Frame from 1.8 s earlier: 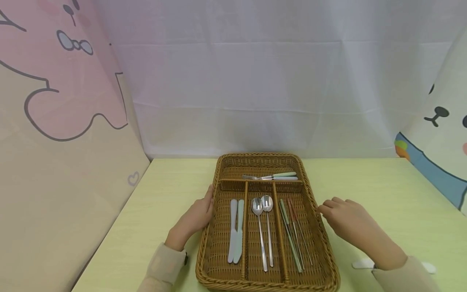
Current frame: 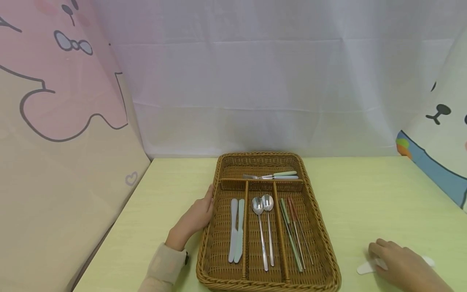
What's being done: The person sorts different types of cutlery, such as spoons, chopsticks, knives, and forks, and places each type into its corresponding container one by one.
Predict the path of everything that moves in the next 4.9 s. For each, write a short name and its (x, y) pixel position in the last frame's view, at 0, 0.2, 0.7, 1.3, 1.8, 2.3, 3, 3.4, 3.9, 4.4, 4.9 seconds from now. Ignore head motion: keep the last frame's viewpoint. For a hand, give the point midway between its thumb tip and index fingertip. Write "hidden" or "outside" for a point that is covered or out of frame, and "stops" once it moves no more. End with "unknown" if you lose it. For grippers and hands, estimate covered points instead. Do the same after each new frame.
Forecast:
white plastic knife: (396, 264) (395, 264) (394, 262) (393, 254) (382, 241) (359, 218) (324, 203) (300, 202) (267, 206) (243, 210) (229, 226)
right hand: (370, 265) (373, 264) (371, 260) (369, 250) (363, 240) (344, 221) (314, 209) (290, 210) (258, 217) (240, 225) (231, 240)

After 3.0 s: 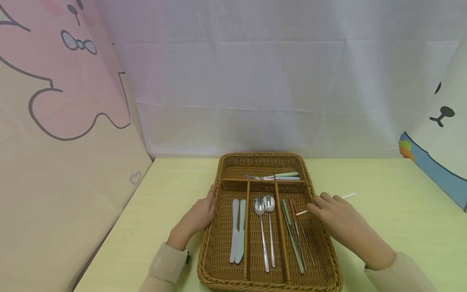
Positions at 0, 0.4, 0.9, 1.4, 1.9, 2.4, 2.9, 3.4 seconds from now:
white plastic knife: (326, 204) (302, 203) (269, 207) (245, 211) (230, 226) (232, 227) (234, 230) (234, 232)
right hand: (315, 210) (291, 211) (260, 218) (241, 225) (232, 241) (234, 241) (234, 240) (237, 232)

